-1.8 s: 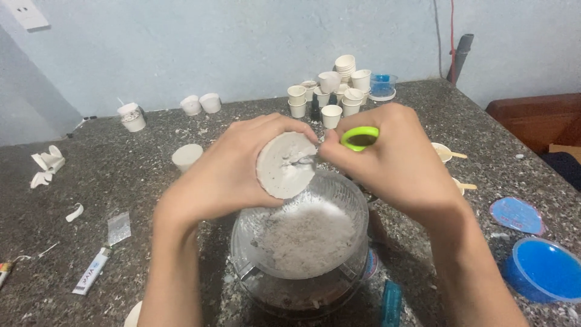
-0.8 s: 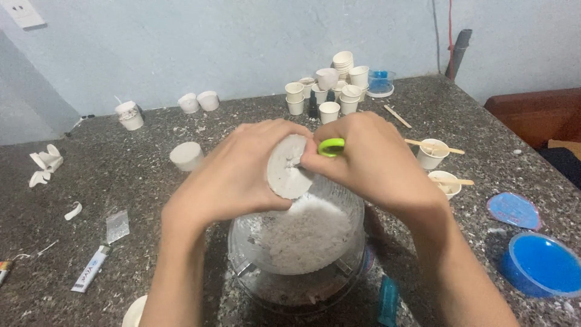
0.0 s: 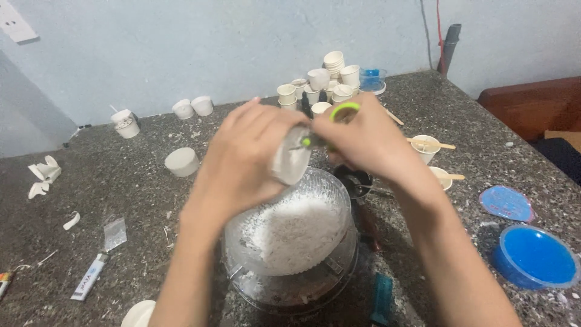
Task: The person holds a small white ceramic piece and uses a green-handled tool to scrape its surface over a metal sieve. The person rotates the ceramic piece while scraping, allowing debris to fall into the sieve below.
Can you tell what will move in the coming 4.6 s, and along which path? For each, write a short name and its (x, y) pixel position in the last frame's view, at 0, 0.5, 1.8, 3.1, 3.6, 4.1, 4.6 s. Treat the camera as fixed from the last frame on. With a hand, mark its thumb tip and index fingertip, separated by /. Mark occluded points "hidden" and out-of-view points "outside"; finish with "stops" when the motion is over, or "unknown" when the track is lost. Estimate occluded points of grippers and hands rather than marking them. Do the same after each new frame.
white round plaster piece: (290, 155) (269, 180) (290, 174) (286, 178) (281, 156) (273, 153) (286, 168)
green-handled scissors: (329, 129) (312, 167) (331, 148) (328, 150) (325, 136) (329, 140) (325, 141)
left hand: (305, 162)/(308, 123) (275, 218)/(300, 180) (295, 213)/(317, 168) (296, 216)/(314, 162) (292, 185)/(306, 126) (284, 193)/(297, 131) (294, 194)/(316, 150)
right hand: (311, 129)/(324, 152) (283, 180)/(330, 182) (303, 160)/(321, 171) (303, 157)/(327, 174) (315, 129)/(326, 146) (310, 134)/(325, 155) (297, 149)/(316, 166)

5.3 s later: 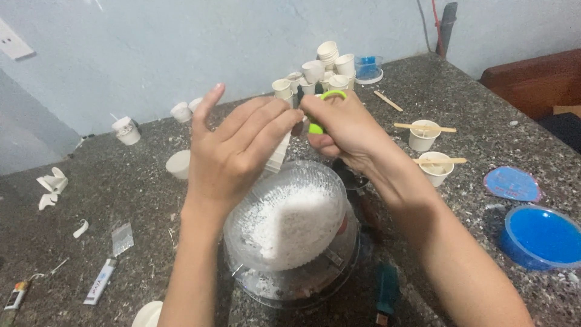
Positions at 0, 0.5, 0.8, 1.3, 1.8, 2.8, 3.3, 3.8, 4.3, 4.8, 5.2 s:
white round plaster piece: (277, 153) (278, 160) (279, 175) (269, 189) (247, 180) (245, 151) (271, 124) (279, 153) (277, 141) stops
green-handled scissors: (319, 117) (313, 134) (320, 157) (305, 179) (295, 162) (293, 139) (319, 122) (324, 136) (331, 130) (325, 136) (336, 139)
left hand: (285, 114)/(297, 112) (291, 194)/(296, 158) (280, 216)/(304, 165) (271, 230)/(291, 195) (239, 216)/(284, 177) (260, 132)/(247, 118) (293, 158)/(284, 97) (297, 192)/(304, 141) (284, 174)/(300, 115) (284, 166)/(301, 114) (281, 176)/(297, 118)
right hand: (302, 106)/(326, 111) (283, 153)/(303, 167) (296, 168)/(333, 169) (279, 190)/(280, 182) (274, 181)/(293, 185) (281, 120)/(281, 144) (311, 111)/(324, 133) (299, 136)/(320, 160) (318, 116)/(338, 149) (308, 123)/(324, 158) (323, 122)/(333, 151)

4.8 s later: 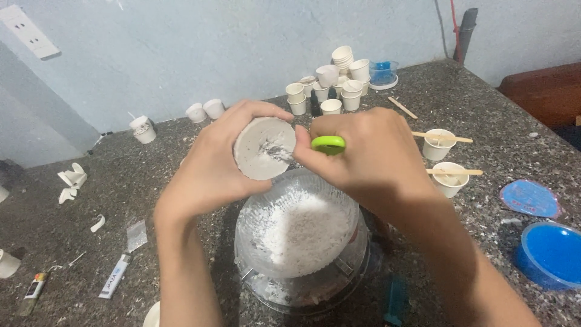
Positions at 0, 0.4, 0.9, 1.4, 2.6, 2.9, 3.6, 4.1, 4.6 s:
white round plaster piece: (265, 148) (266, 152) (271, 159) (272, 159) (270, 153) (275, 155) (275, 154) (278, 157) (281, 155)
green-handled scissors: (317, 147) (329, 151) (335, 156) (335, 155) (339, 152) (329, 156) (348, 152) (331, 154) (333, 151)
left hand: (272, 178)/(291, 122) (270, 187)/(288, 126) (281, 194)/(297, 134) (284, 194)/(297, 133) (290, 187)/(294, 120) (283, 189)/(306, 124) (284, 186)/(303, 126) (284, 190)/(307, 129) (288, 190)/(306, 130)
right hand: (299, 133)/(316, 170) (314, 132)/(325, 164) (325, 144)/(343, 179) (324, 142)/(343, 177) (324, 134)/(330, 164) (316, 137)/(321, 164) (336, 132)/(350, 168) (322, 141)/(330, 161) (322, 148)/(335, 173)

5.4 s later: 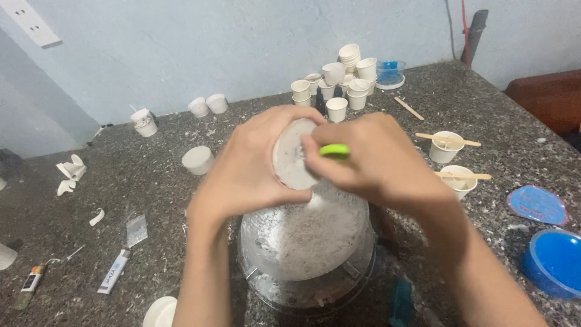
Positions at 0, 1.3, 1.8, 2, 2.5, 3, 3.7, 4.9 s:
white round plaster piece: (296, 154) (298, 157) (299, 155) (304, 168) (298, 159) (294, 123) (274, 126) (287, 170)
green-handled scissors: (327, 151) (348, 134) (349, 138) (348, 152) (338, 141) (354, 116) (336, 123) (332, 166)
left hand: (314, 192)/(322, 129) (314, 191)/(325, 127) (314, 189)/(325, 127) (317, 211)/(336, 147) (313, 195)/(324, 128) (298, 120)/(292, 70) (315, 129)/(256, 86) (299, 209)/(318, 152)
right hand: (306, 148)/(311, 170) (335, 125)/(342, 151) (323, 126)/(352, 157) (321, 147)/(333, 170) (310, 130)/(314, 155) (346, 79)/(365, 122) (331, 91)/(346, 124) (309, 175)/(320, 186)

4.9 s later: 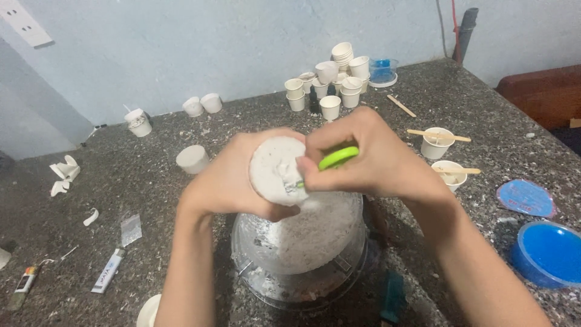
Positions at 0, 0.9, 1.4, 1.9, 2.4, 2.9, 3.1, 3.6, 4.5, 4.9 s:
white round plaster piece: (280, 171) (270, 126) (267, 130) (262, 130) (283, 165) (268, 150) (270, 152) (276, 155) stops
green-handled scissors: (325, 166) (313, 127) (322, 133) (310, 145) (321, 158) (342, 140) (327, 149) (332, 152) (333, 148) (320, 155)
left hand: (293, 210)/(311, 152) (274, 102)/(265, 91) (303, 142)/(263, 96) (287, 154)/(273, 100) (294, 201)/(308, 141) (280, 180)/(288, 125) (289, 177)/(290, 126) (291, 184)/(296, 127) (295, 184)/(299, 128) (295, 174)/(302, 130)
right hand: (302, 175)/(314, 186) (311, 105)/(320, 115) (319, 124)/(333, 146) (297, 133)/(327, 161) (297, 165)/(305, 171) (328, 122)/(359, 148) (316, 130)/(341, 153) (316, 143)/(334, 166) (318, 137)/(324, 149) (304, 149)/(318, 158)

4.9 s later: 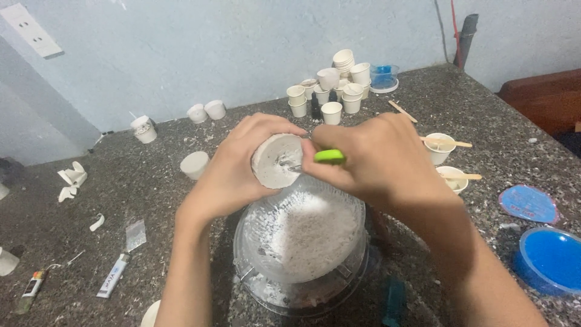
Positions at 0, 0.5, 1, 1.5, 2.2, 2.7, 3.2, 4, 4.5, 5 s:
white round plaster piece: (278, 161) (278, 161) (278, 160) (282, 161) (284, 163) (279, 164) (282, 170) (282, 177) (284, 175) (298, 181)
green-handled scissors: (320, 159) (313, 161) (314, 162) (325, 160) (325, 161) (329, 177) (322, 187) (320, 188) (355, 192) (329, 191)
left hand: (296, 178)/(302, 134) (300, 187)/(304, 132) (300, 180)/(303, 134) (300, 184)/(306, 136) (301, 188)/(307, 140) (289, 193)/(295, 143) (285, 203)/(297, 146) (286, 204)/(301, 149) (281, 205)/(296, 150) (301, 211)/(314, 155)
right hand: (305, 153)/(318, 162) (300, 151)/(311, 165) (302, 154)/(325, 171) (313, 155)/(324, 167) (312, 154)/(328, 168) (316, 170)/(336, 187) (313, 171)/(321, 201) (320, 171)/(318, 201) (346, 175)/(338, 208) (322, 176)/(313, 204)

